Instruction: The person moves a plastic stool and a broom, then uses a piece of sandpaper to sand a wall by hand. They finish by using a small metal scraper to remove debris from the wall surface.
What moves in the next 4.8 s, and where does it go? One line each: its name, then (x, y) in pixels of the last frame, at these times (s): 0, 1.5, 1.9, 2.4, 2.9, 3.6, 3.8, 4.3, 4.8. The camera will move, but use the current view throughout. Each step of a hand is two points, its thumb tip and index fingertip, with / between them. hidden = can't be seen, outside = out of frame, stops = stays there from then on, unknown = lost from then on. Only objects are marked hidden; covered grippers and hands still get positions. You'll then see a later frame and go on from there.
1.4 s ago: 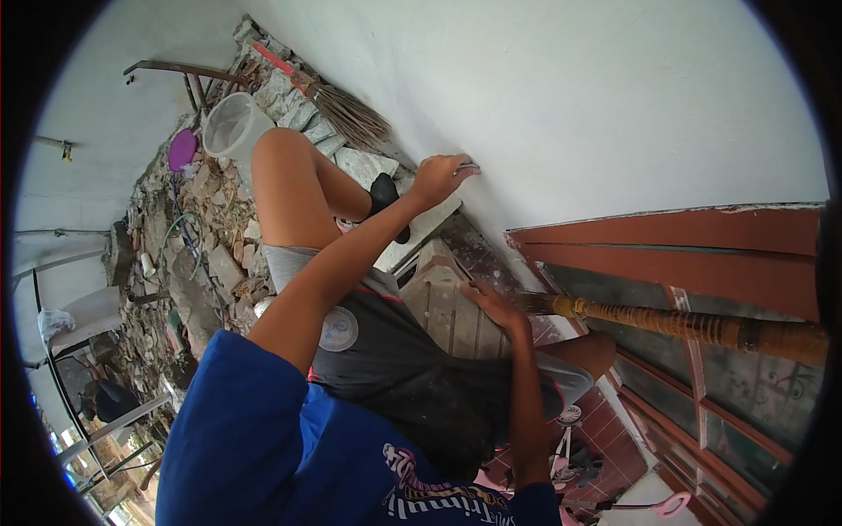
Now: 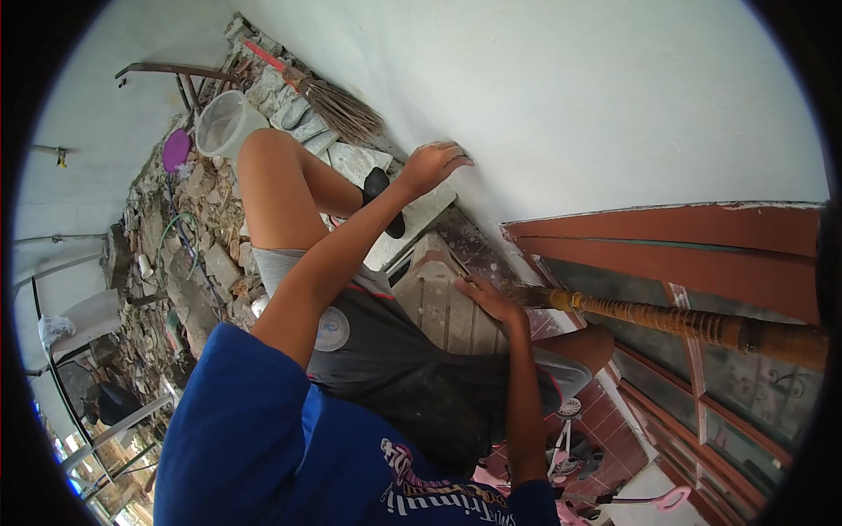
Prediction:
folded piece of sandpaper: (459, 155) (460, 156) (463, 161) (461, 162) (460, 174) (458, 164) stops
right hand: (459, 283)/(466, 278) (458, 283)/(466, 280) (459, 283)/(466, 280) (456, 293)/(465, 290) (457, 295)/(471, 296) unknown

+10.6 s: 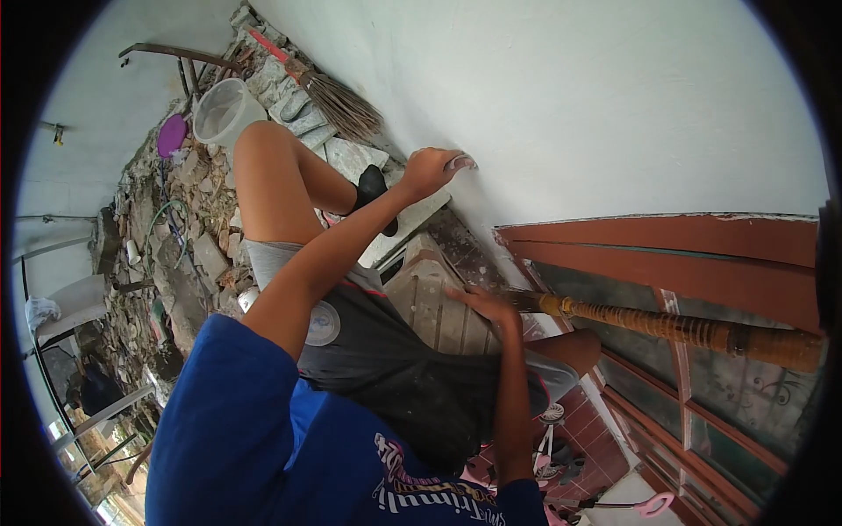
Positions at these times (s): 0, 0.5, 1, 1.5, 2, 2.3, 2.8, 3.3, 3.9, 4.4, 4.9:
left hand: (470, 163)/(467, 161) (465, 166)/(459, 163) (458, 170)/(453, 170) (466, 166)/(464, 165) (465, 166)/(460, 165) (471, 164)/(467, 163) (466, 166)/(460, 164) (459, 171)/(450, 168) (473, 167)/(468, 164) (464, 168)/(458, 167) (469, 166)/(466, 163)

